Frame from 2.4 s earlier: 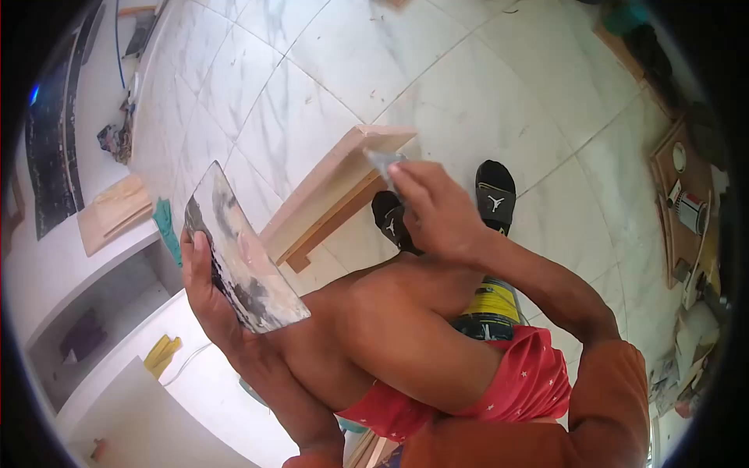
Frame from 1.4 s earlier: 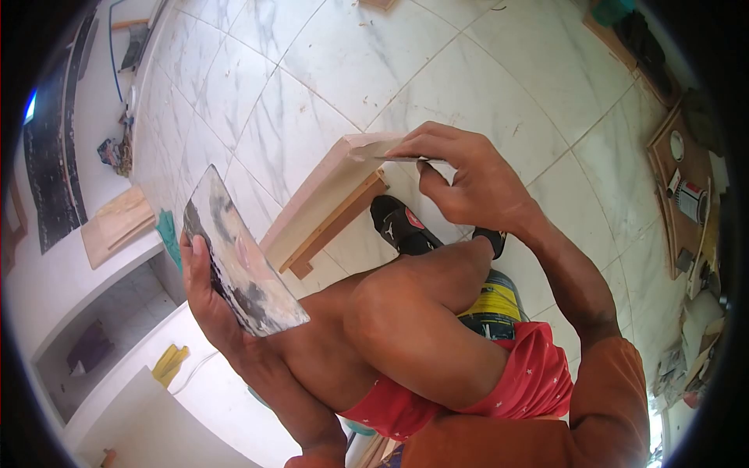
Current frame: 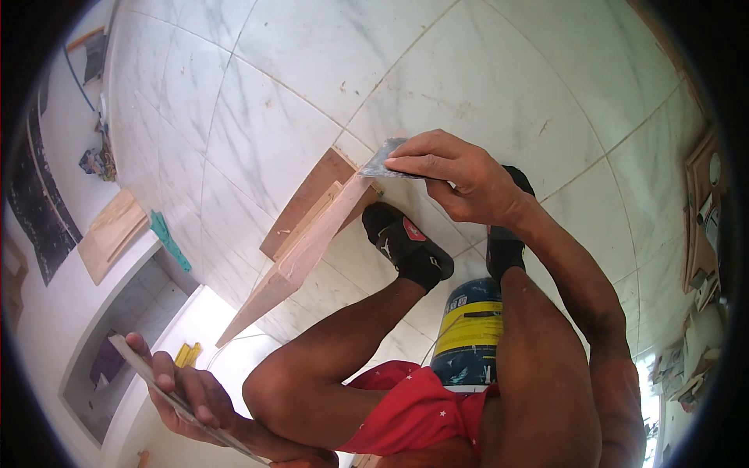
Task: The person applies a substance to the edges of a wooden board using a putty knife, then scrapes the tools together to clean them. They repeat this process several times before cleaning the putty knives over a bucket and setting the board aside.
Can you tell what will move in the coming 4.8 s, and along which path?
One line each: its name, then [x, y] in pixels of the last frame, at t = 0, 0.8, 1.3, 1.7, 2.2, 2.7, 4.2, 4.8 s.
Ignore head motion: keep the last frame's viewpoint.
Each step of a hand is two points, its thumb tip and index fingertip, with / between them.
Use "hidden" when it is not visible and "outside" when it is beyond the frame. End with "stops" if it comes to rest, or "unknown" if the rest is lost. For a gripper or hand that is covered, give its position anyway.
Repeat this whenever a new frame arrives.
dark rectangular putty knife blade: [392, 161] [399, 175] [399, 150] [395, 160] [389, 180] [372, 192] [388, 228] [356, 241]
right hand: [431, 175]/[393, 165] [441, 196]/[407, 180] [431, 153]/[396, 149] [425, 162]/[393, 155] [445, 192]/[395, 182] [425, 204]/[375, 194] [424, 261]/[390, 247] [402, 279]/[360, 260]

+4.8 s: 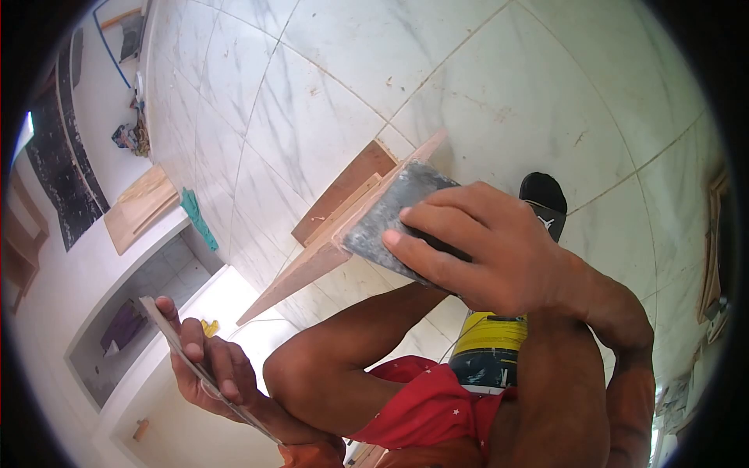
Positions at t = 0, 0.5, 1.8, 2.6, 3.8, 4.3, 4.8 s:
wide putty-smeared metal scraper: [199, 371] [201, 372] [203, 371] [223, 366] [242, 393] [237, 391] [242, 387]
dark rectangular putty knife blade: [404, 222] [394, 217] [388, 215] [408, 200] [430, 218] [440, 228] [423, 295]
left hand: [168, 343]/[163, 292] [167, 344]/[164, 292] [168, 344]/[164, 291] [168, 345]/[170, 305] [183, 389]/[182, 358] [181, 391]/[175, 355] [182, 386]/[178, 352]
right hand: [442, 263]/[408, 239] [433, 255]/[400, 225] [435, 254]/[391, 225] [464, 225]/[410, 202] [461, 244]/[429, 209] [468, 248]/[435, 220] [469, 314]/[429, 296]

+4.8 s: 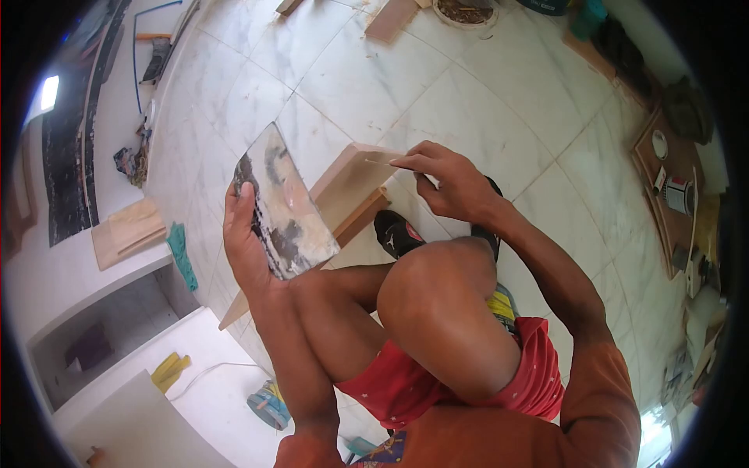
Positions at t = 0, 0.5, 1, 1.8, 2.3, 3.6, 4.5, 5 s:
wide putty-smeared metal scraper: [283, 205] [295, 232] [250, 401] [271, 400] outside outside [295, 391] [247, 437]
dark rectangular putty knife blade: [396, 165] [367, 248] outside outside hidden outside [340, 441] [433, 437]
left hand: [245, 186]/[252, 169] [232, 220]/[245, 196] [185, 395]/[179, 357] [209, 393]/[204, 364] [184, 459]/[168, 421] outside [261, 398]/[259, 356] [210, 452]/[178, 405]
right hand: [422, 179]/[399, 164] [449, 284]/[360, 260] [411, 463]/outside outside [497, 336]/[442, 315] outside [402, 426]/outside [453, 441]/[426, 436]

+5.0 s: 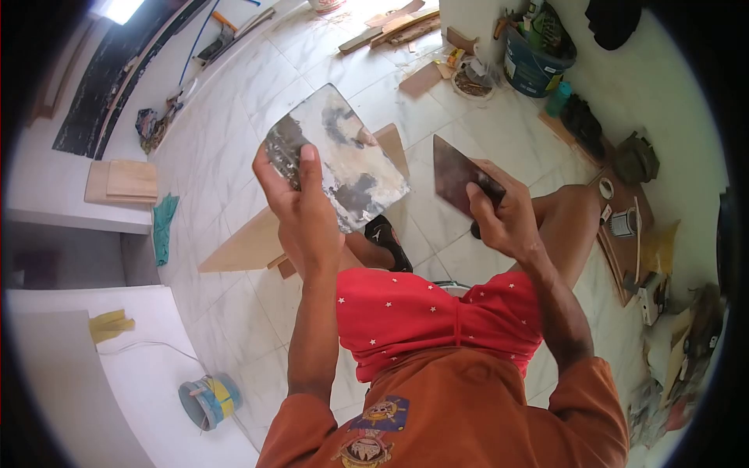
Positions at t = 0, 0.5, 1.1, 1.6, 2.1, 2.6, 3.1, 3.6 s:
wide putty-smeared metal scraper: [337, 158] [374, 157] [386, 165] [358, 181] [341, 175] [340, 135] [318, 97] [324, 104]
dark rectangular putty knife blade: [462, 178] [435, 203] [435, 201] [468, 189] [485, 160] [473, 127] [439, 171] [429, 172]
left hand: [302, 149]/[280, 134] [371, 170]/[339, 149] [374, 178]/[361, 151] [317, 163]/[314, 156] [303, 156]/[310, 147] [324, 108]/[324, 107] [315, 89]/[318, 101] [320, 98]/[327, 110]
right hand: [473, 190]/[459, 169] [446, 201]/[438, 202] [452, 184]/[437, 184] [484, 176]/[465, 171] [500, 139]/[491, 145] [470, 116]/[465, 120] [437, 164]/[433, 168] [429, 168]/[428, 172]

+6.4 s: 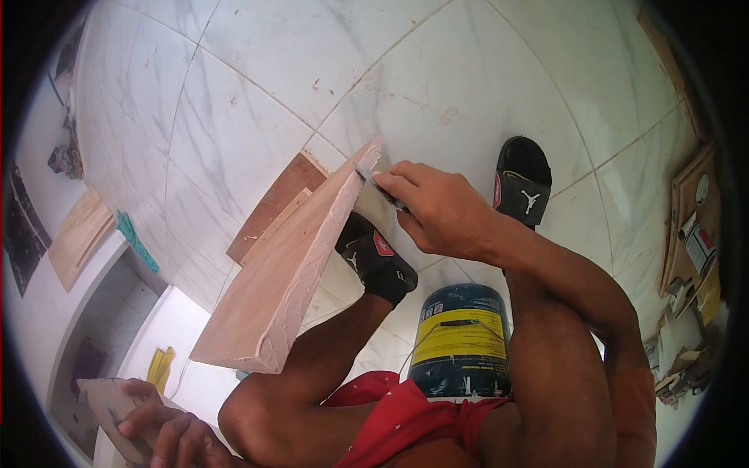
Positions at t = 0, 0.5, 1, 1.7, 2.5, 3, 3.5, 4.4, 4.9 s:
dark rectangular putty knife blade: [382, 187] [404, 153] [399, 159] [401, 174] [414, 152] [394, 145] [398, 159] [399, 148] [389, 171]
right hand: [407, 205]/[383, 177] [416, 165]/[413, 160] [416, 172]/[404, 161] [421, 185]/[399, 172] [410, 147]/[409, 142] [403, 157]/[395, 145] [412, 168]/[399, 153] [412, 157]/[409, 155] [406, 182]/[390, 167]

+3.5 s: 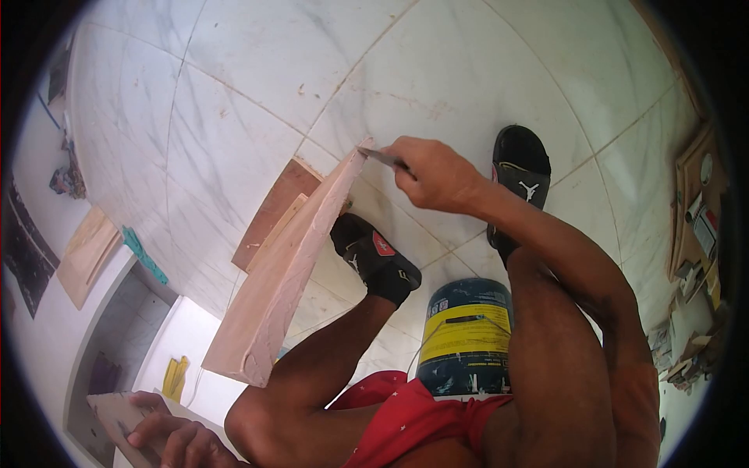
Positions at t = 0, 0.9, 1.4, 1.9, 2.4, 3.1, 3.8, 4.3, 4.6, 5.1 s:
dark rectangular putty knife blade: [385, 159] [386, 148] [375, 173] [362, 215] [379, 172] [397, 212] [352, 249] [358, 212] [355, 251] [356, 219]
right hand: [400, 168]/[386, 153] [400, 156]/[397, 154] [392, 183]/[376, 169] [394, 226]/[361, 202] [401, 185]/[385, 169] [411, 223]/[371, 194] [397, 268]/[358, 231] [395, 235]/[361, 201] [402, 264]/[352, 223] [395, 245]/[360, 207]

